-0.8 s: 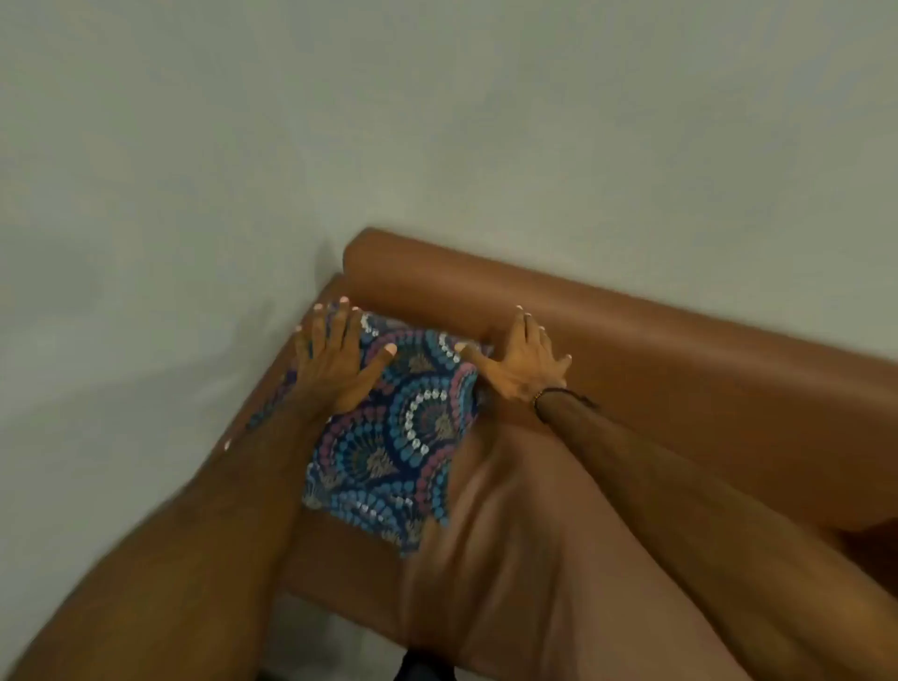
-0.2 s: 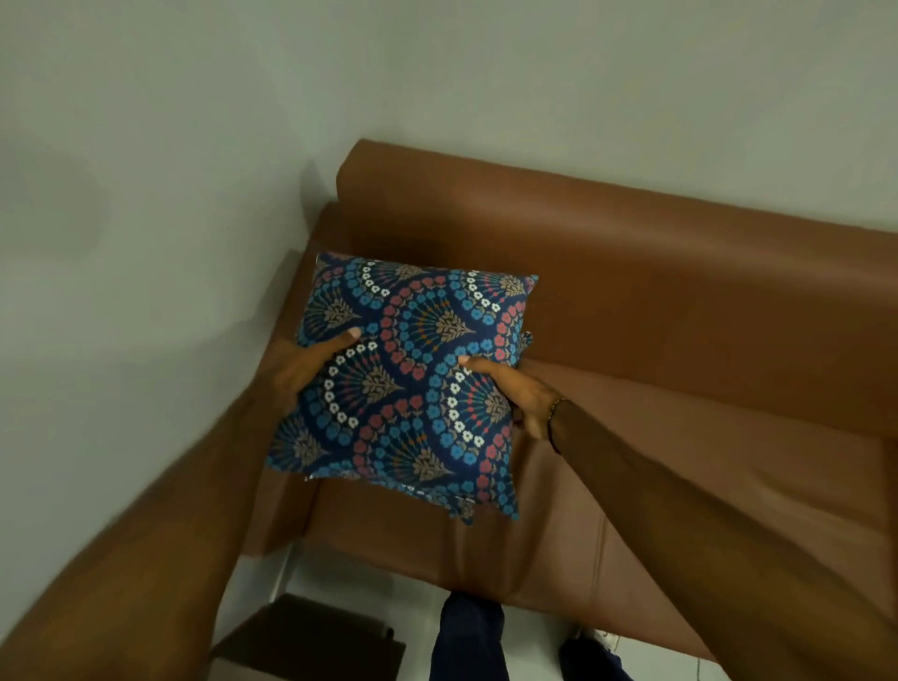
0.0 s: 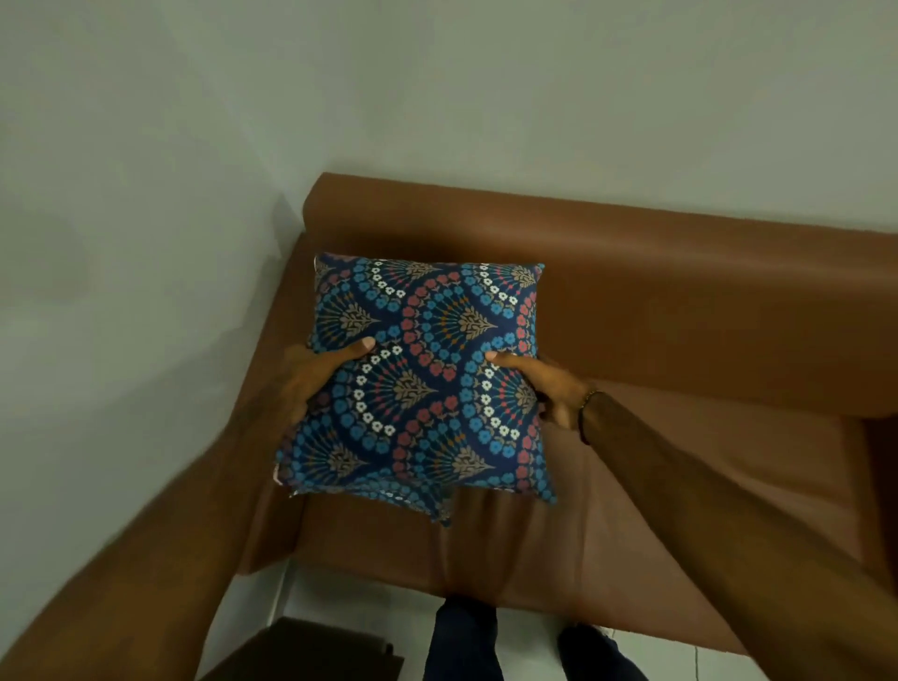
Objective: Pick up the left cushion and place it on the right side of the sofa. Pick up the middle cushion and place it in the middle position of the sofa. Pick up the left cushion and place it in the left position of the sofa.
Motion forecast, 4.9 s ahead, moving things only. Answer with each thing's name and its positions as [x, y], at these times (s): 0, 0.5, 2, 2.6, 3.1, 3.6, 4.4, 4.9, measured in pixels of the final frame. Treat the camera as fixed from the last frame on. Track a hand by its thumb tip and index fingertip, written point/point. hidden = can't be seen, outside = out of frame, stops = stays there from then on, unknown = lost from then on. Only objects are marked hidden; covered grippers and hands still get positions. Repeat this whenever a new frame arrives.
blue fan-patterned cushion: [418, 375] [740, 382] [814, 401] [836, 405] stops
blue fan-patterned cushion: [393, 496] [393, 496] [393, 496] [393, 496] [396, 399] [560, 360] [641, 369] [641, 369]
blue fan-patterned cushion: hidden hidden hidden hidden hidden [373, 417] [373, 417] [397, 416]
left hand: [377, 339]/[343, 341] [740, 404]/[692, 355] outside [557, 370]/[544, 326] [371, 350]/[325, 340] [529, 365]/[486, 324] [483, 403]/[454, 378] [384, 377]/[339, 363]
right hand: [488, 355]/[490, 359] [851, 426]/[864, 395] [848, 457]/[834, 454] unknown

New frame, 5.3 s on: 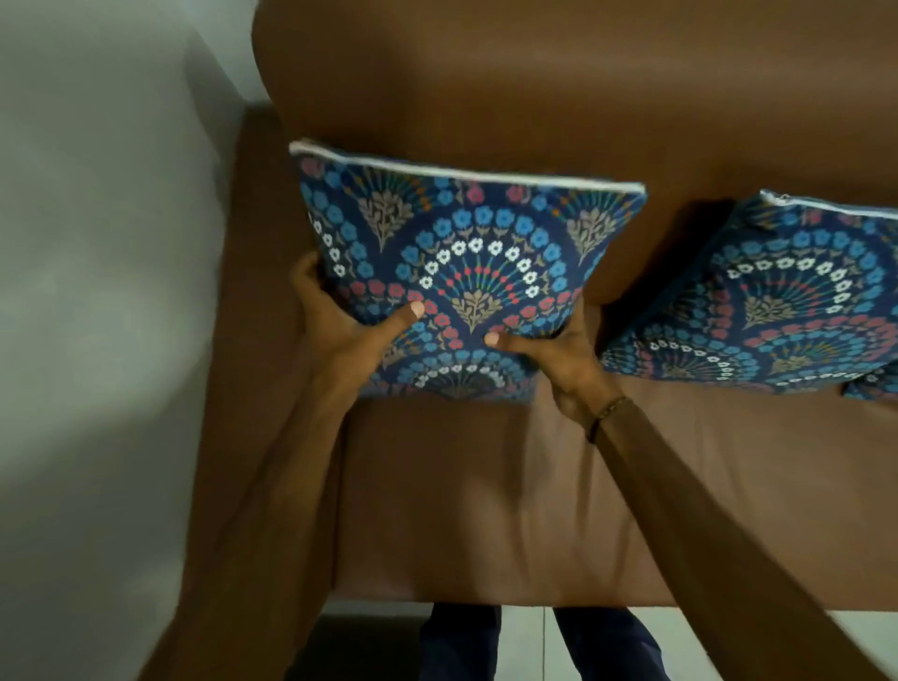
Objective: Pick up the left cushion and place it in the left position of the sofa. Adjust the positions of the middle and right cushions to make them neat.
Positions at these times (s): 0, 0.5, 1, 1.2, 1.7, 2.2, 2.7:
blue fan-patterned cushion: [876, 382] [876, 382] [876, 382] [876, 382] [876, 382] [876, 382] outside
blue fan-patterned cushion: [772, 295] [772, 295] [772, 295] [772, 295] [761, 288] [841, 301] outside
blue fan-patterned cushion: [456, 274] [418, 271] [385, 266] [364, 272] stops
left hand: [417, 315]/[335, 267] [388, 309]/[319, 260] [463, 357]/[400, 339] [628, 376]/[571, 338] [803, 333]/[703, 295] [870, 359]/[795, 340] outside
right hand: [489, 353]/[518, 302] [460, 341]/[506, 280] [549, 362]/[581, 299] [709, 390]/[731, 371] [879, 356]/outside outside outside

